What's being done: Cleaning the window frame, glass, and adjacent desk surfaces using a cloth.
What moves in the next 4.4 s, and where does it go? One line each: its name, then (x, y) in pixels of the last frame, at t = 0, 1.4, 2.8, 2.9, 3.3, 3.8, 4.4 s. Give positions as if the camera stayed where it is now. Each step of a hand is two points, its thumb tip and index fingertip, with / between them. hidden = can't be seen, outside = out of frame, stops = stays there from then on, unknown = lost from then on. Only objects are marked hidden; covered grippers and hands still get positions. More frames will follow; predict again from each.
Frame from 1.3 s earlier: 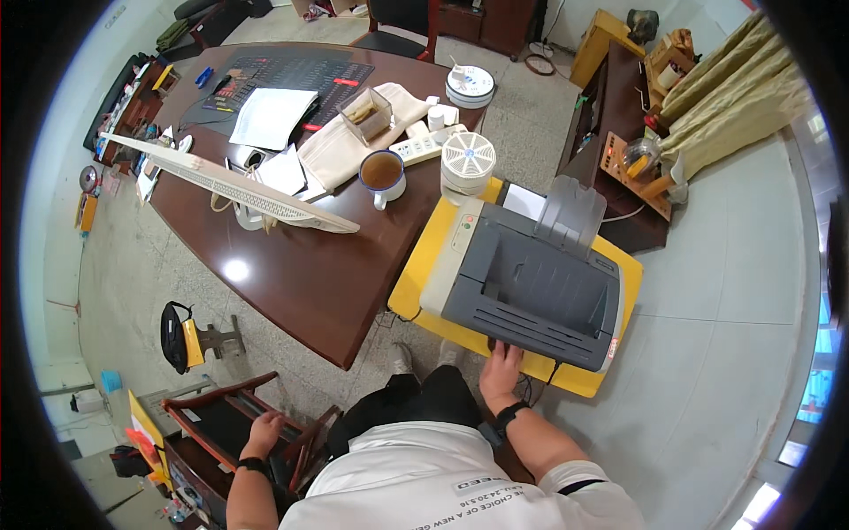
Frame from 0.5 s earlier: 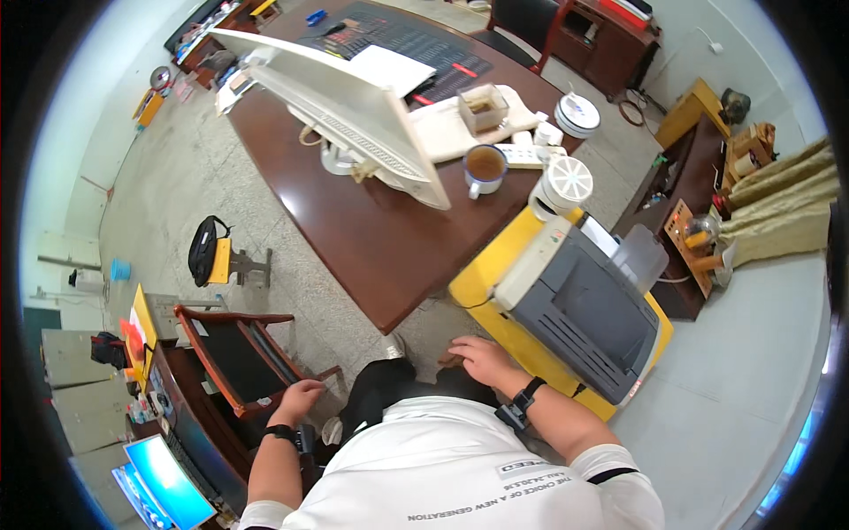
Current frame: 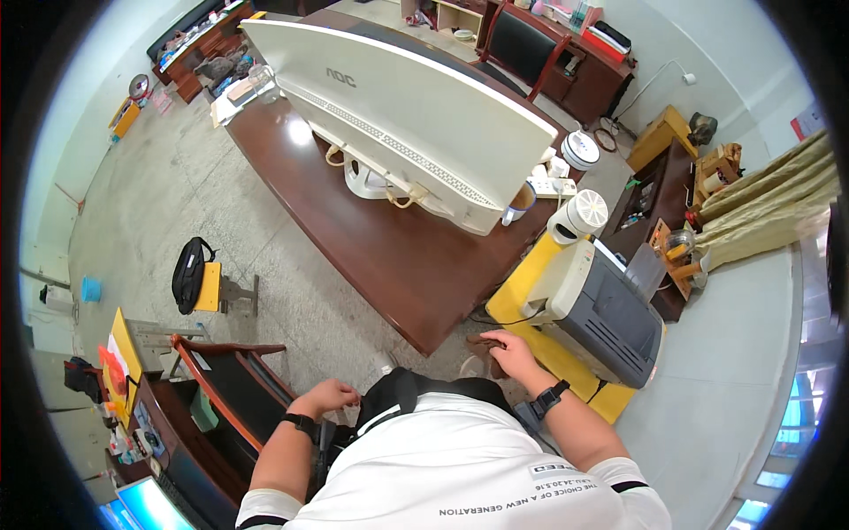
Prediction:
small brown cloth: (486, 352) hidden (453, 257) (456, 244) (403, 217) (355, 255) (336, 256)
left hand: (354, 397)/(356, 403) (227, 261)/(230, 265) (199, 180)/(202, 183) (189, 175)/(191, 177) (169, 216)/(173, 221) (184, 194)/(187, 199) (181, 192)/(184, 197)
right hand: (491, 350)/(479, 337) (473, 249)/(483, 230) (440, 264)/(454, 247) (441, 248)/(455, 231) (390, 220)/(401, 205) (351, 270)/(353, 255) (334, 271)/(335, 255)

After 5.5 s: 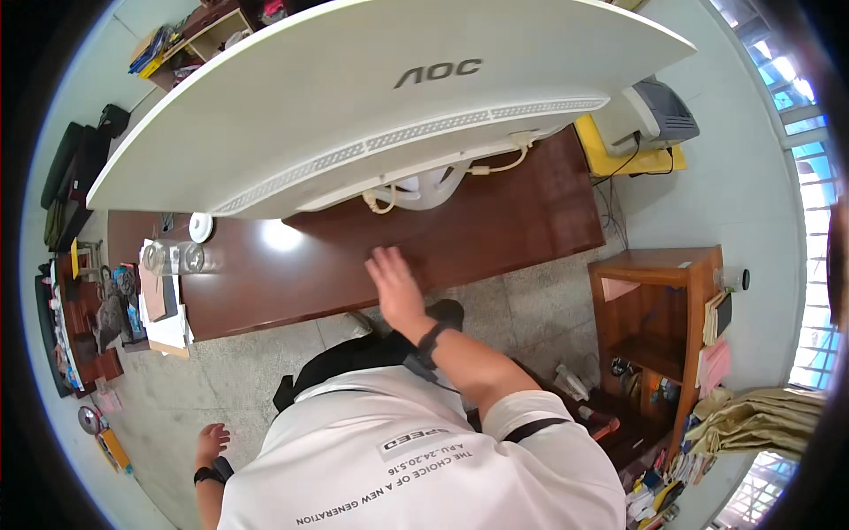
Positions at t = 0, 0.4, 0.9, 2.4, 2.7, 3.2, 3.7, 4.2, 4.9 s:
small brown cloth: (385, 261) (445, 220) (396, 226) (385, 232) (271, 304) (401, 244) (386, 241) (385, 245) (384, 248)
left hand: (218, 424)/(223, 423) (216, 435)/(222, 433) (239, 457)/(245, 456) (220, 467)/(225, 466) (202, 438)/(203, 434) (181, 303)/(143, 286) (192, 264)/(163, 258) (186, 265)/(159, 263) (182, 252)/(156, 253)
right hand: (387, 280)/(376, 258) (438, 239)/(439, 212) (398, 244)/(391, 216) (369, 240)/(371, 220) (271, 325)/(253, 313) (401, 261)/(401, 236) (386, 263)/(388, 236) (386, 265)/(388, 238) (382, 269)/(386, 242)

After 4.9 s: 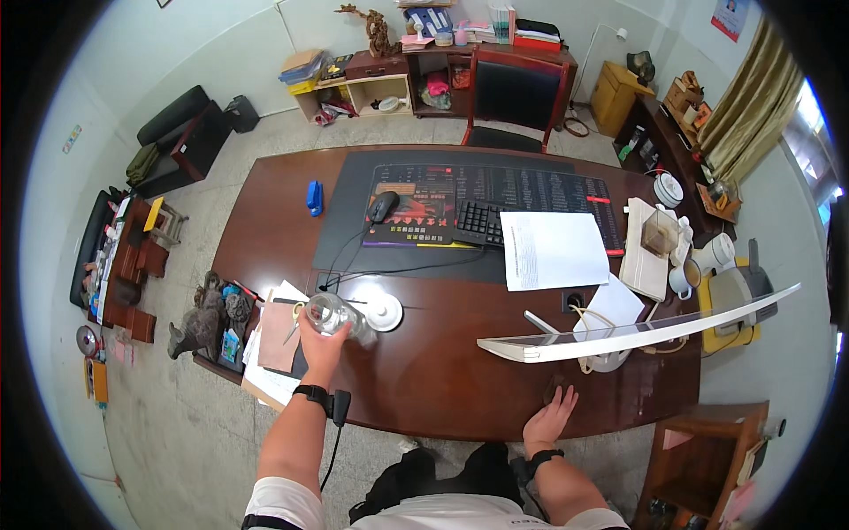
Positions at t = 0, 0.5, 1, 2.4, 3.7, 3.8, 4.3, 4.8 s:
small brown cloth: (556, 392) (556, 392) (558, 389) (451, 320) (400, 397) (442, 395) (407, 393) (370, 414)
left hand: (347, 324)/(308, 305) (348, 321)/(308, 303) (350, 320)/(309, 302) (301, 466)/(294, 456) (312, 461)/(311, 452) (328, 439)/(329, 429) (269, 462)/(268, 456) (218, 464)/(219, 463)
right hand: (547, 408)/(560, 388) (548, 408)/(560, 386) (550, 407)/(561, 385) (454, 338)/(447, 314) (405, 409)/(392, 393) (451, 407)/(442, 389) (409, 411)/(404, 391) (372, 433)/(358, 414)

